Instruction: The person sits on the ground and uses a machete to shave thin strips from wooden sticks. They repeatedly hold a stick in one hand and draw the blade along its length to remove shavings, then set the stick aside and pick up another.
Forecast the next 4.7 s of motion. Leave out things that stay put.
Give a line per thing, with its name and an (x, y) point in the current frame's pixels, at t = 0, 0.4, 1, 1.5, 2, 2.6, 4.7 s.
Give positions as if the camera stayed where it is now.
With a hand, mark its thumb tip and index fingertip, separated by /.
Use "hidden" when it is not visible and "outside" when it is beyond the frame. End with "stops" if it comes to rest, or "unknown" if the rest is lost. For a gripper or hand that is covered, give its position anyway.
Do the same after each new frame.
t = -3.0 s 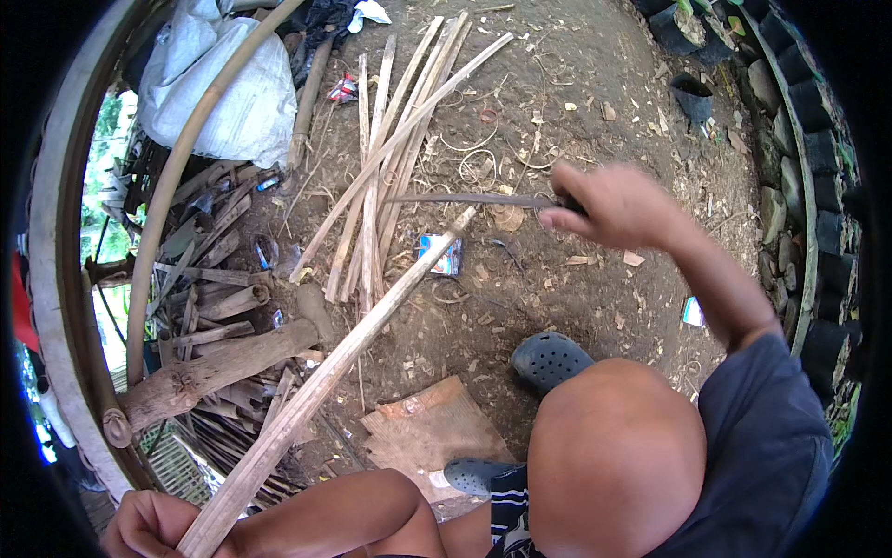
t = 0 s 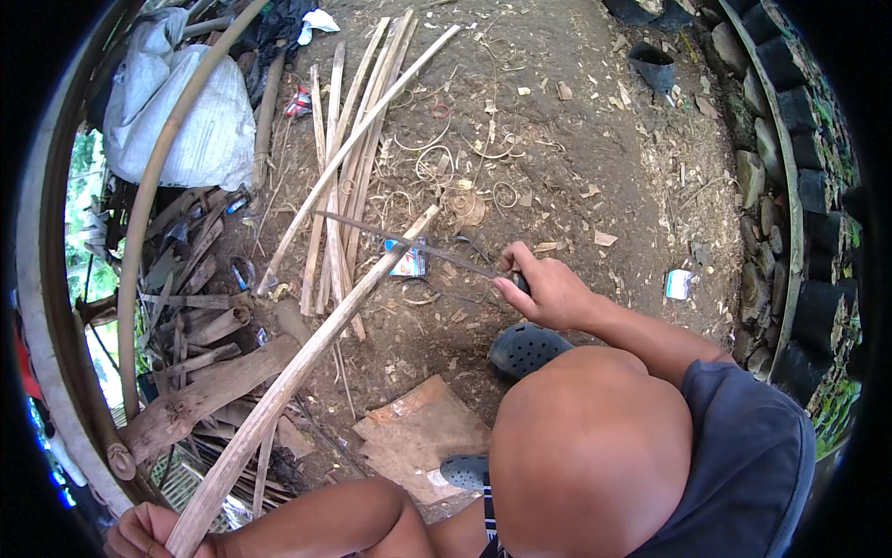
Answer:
machete with black handle: (432, 252) (446, 238) (443, 233) (456, 241) (445, 245) (443, 229) (459, 230)
long flat wooden stick: (307, 360) (306, 356) (317, 371) (318, 374) (328, 379) (311, 385) hidden
right hand: (498, 279)/(512, 262) (482, 279)/(498, 263) (494, 284)/(512, 271) (501, 268)/(521, 255) (504, 271)/(523, 259) (477, 261)/(492, 244) (492, 252)/(511, 247)

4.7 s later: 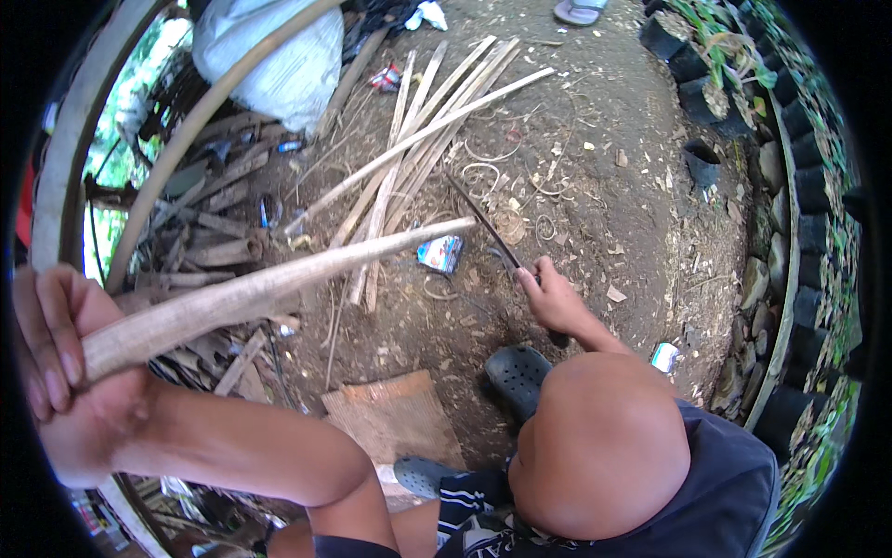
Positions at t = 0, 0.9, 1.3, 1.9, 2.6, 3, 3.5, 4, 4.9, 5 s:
machete with black handle: (499, 243) (427, 251) (429, 280) (410, 276) (446, 273) (395, 343) (403, 325) (445, 272) (460, 227) (465, 232)
long flat wooden stick: hidden (327, 334) (354, 334) (351, 353) (383, 349) (400, 326) (405, 331) (401, 326) (363, 328) (366, 326)
right hand: (522, 271)/(538, 273) (490, 311)/(510, 274) (491, 321)/(509, 296) (493, 317)/(514, 303) (508, 310)/(519, 291) (526, 345)/(535, 314) (517, 334)/(526, 306) (526, 301)/(538, 284) (493, 296)/(512, 280) (494, 289)/(513, 277)

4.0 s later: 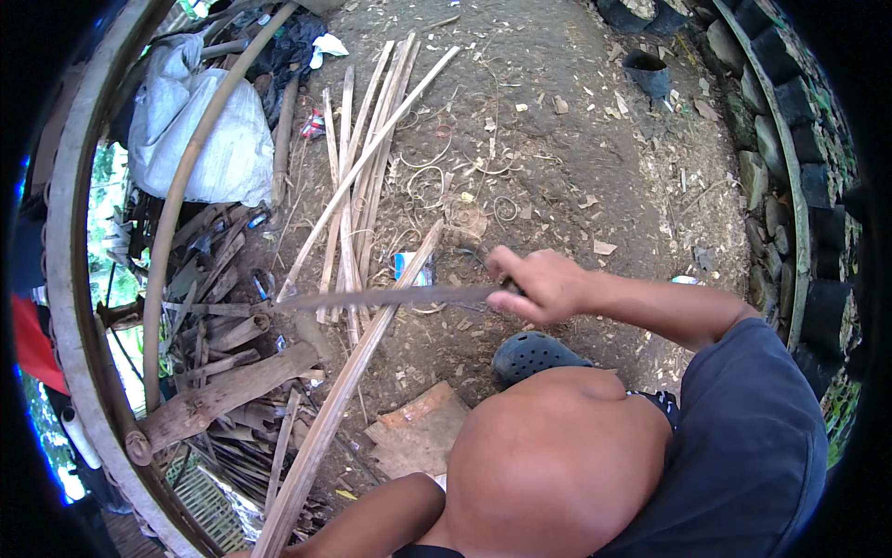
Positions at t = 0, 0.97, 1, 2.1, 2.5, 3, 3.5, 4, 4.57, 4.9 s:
machete with black handle: (411, 296) (388, 261) (396, 262) (386, 314) (396, 302) (445, 256) (400, 272) (396, 272) (413, 263) (428, 250)
long flat wooden stick: (348, 377) (315, 390) (314, 389) (332, 380) (348, 380) (352, 381) (361, 380) (362, 396) (368, 396) (372, 385)
right hand: (496, 296)/(509, 272) (441, 314)/(462, 289) (441, 307)/(463, 284) (479, 318)/(490, 291) (486, 306)/(491, 282) (485, 271)/(506, 254) (473, 293)/(494, 279) (464, 302)/(486, 284) (473, 294)/(493, 283) (481, 278)/(503, 262)

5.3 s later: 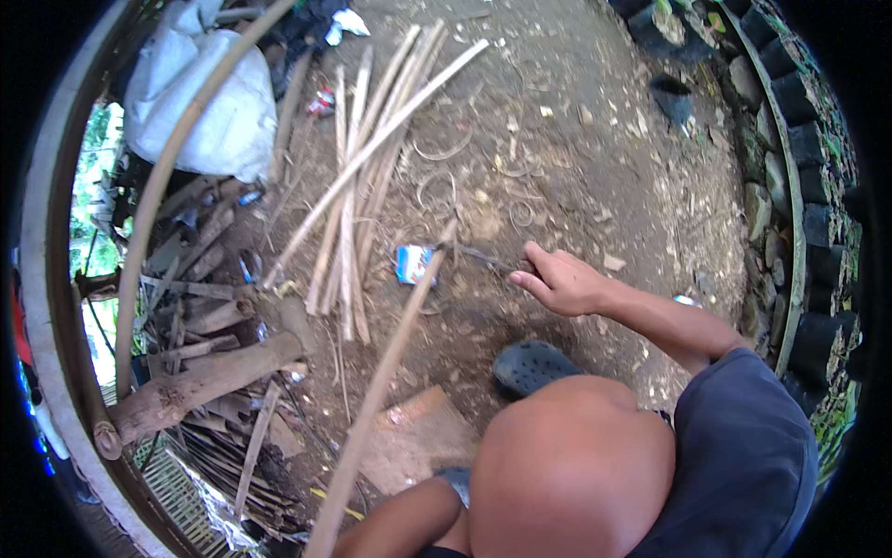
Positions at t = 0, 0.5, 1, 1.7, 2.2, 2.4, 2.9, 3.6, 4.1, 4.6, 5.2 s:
machete with black handle: (467, 251) (492, 233) (539, 203) (546, 208) stops
long flat wooden stick: (379, 384) (322, 388) (355, 308) (373, 274) (277, 426) (293, 328) (300, 291) (179, 424) (151, 501) (159, 482) (82, 438)
right hand: (513, 275)/(535, 266) (529, 253)/(547, 245) (559, 235)/(569, 212) (428, 145)/(453, 147) (259, 281)/(277, 242) (292, 229)/(318, 205) (288, 127)/(325, 105) (50, 316)/(70, 269) unknown

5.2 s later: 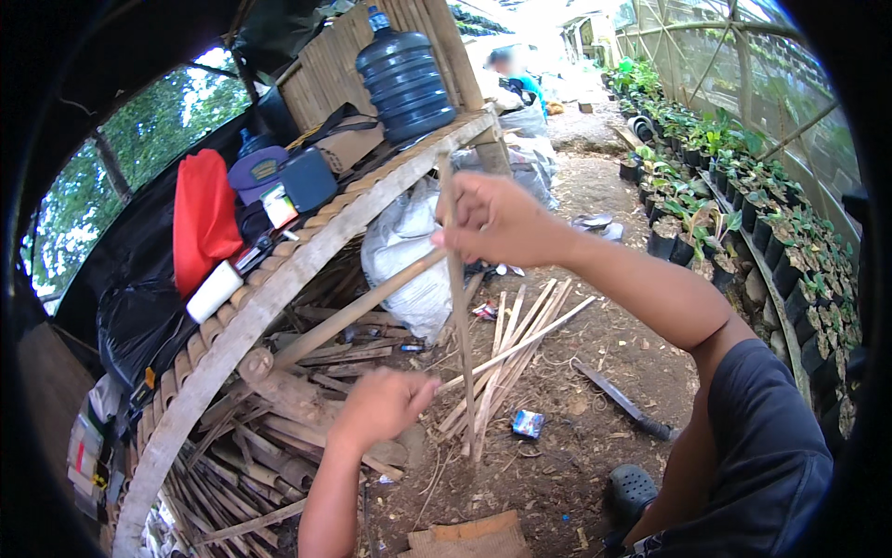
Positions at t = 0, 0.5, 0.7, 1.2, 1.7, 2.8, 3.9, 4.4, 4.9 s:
machete with black handle: (623, 400) (623, 400) (623, 400) (623, 400) (623, 400) (582, 347) (537, 492) (534, 506) (547, 415)
long flat wooden stick: (460, 307) (527, 286) (530, 299) (517, 307) (506, 376) (482, 381) (577, 405) (570, 417) (557, 416)
left hand: (435, 390)/(413, 400) (458, 226)/(436, 197) (455, 174)/(470, 209) (483, 209)/(479, 236) (367, 376)/(433, 366) (352, 392)/(383, 365) (666, 466)/(643, 471) (674, 516)/(647, 478) (643, 508)/(602, 472)
right hand: (434, 240)/(444, 222) (486, 253)/(511, 226) (492, 287)/(500, 235) (539, 352)/(526, 345) (610, 357)/(617, 338) (618, 381)/(611, 359) (613, 461)/(598, 430) (610, 470)/(598, 443) (591, 418)/(588, 406)

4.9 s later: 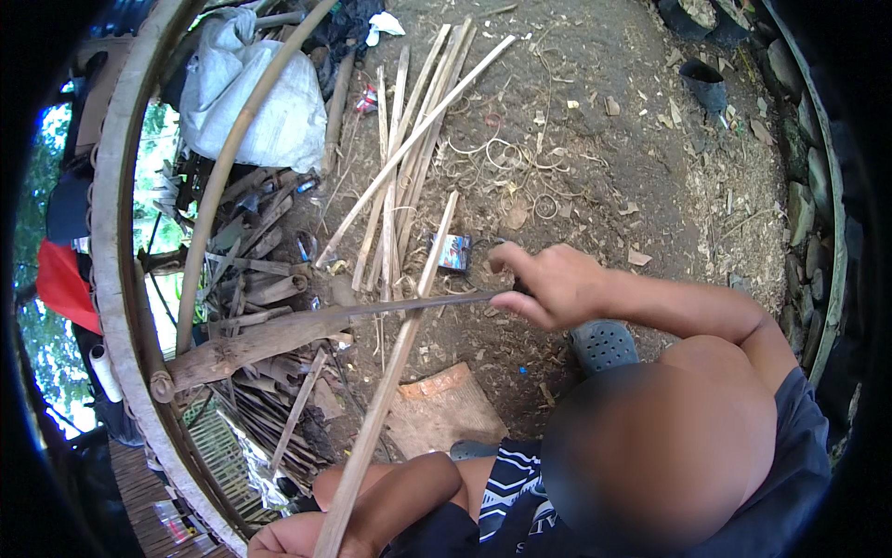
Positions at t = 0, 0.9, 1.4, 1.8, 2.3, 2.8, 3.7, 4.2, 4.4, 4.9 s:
machete with black handle: (425, 303) (471, 227) (475, 223) (467, 245) (505, 204) (490, 227) (345, 350) (383, 273) (413, 322) (444, 243)
long flat wooden stick: (394, 370) (392, 354) (390, 335) (385, 332) (384, 353) (384, 337) (330, 382) (357, 370) (356, 366) (373, 368)
right hand: (490, 316)/(494, 274) (503, 251)/(522, 232) (516, 239)/(534, 224) (529, 244)/(544, 225) (542, 227)/(557, 209) (540, 229)/(557, 215) (437, 356)/(452, 318) (457, 299)/(479, 268) (467, 324)/(482, 292) (490, 272)/(506, 248)

